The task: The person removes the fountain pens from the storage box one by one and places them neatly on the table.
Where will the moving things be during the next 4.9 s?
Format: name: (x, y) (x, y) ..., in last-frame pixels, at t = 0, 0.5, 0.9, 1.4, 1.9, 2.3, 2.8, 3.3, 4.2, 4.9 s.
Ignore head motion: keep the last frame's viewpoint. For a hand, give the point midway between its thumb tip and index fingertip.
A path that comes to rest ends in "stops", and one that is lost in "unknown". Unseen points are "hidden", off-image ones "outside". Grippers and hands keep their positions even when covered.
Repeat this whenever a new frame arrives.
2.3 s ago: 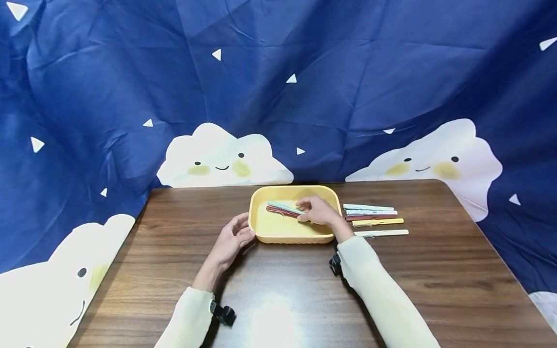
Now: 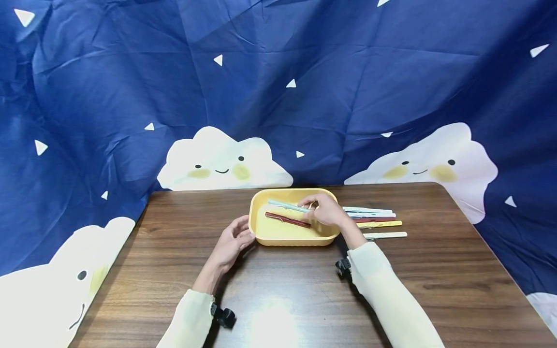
mint green fountain pen: (292, 207) (297, 206) (301, 208) (306, 210) (313, 212) (324, 214) (333, 217) (344, 223) (362, 228) (373, 237)
right hand: (310, 211) (314, 212) (318, 214) (325, 216) (332, 217) (342, 218) (351, 222) (362, 229) (380, 233) (390, 239)

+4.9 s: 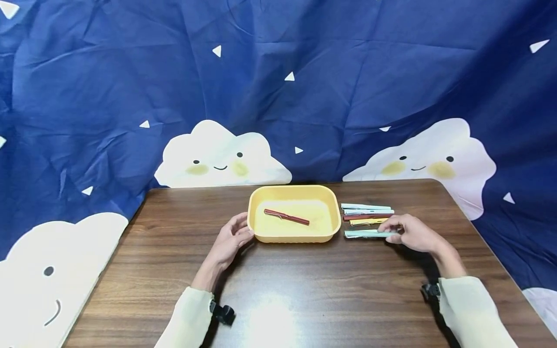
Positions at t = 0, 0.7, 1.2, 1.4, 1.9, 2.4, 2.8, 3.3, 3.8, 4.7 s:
right hand: (388, 236) (389, 237) (389, 237) (388, 237) (389, 236) (390, 235) (391, 234) (388, 227) (380, 215) (355, 202)

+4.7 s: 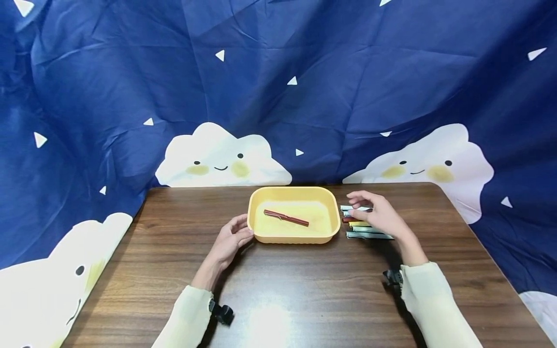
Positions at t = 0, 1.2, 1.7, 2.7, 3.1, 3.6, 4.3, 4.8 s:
dark red fountain pen: (286, 217) (286, 217) (286, 217) (286, 217) (284, 224) (293, 207) (310, 205) (329, 200)
right hand: (354, 204) (329, 208) (314, 210) (302, 222) (305, 226) (313, 213) (330, 209) (349, 204)

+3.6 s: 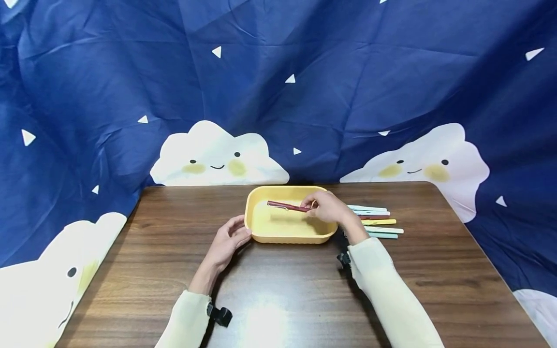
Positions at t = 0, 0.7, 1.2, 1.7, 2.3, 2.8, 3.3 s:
dark red fountain pen: (291, 207) (308, 205) (327, 199) (347, 195) (359, 196) (362, 199) (361, 202)
right hand: (311, 212) (328, 208) (347, 203) (366, 199) (377, 200) stops

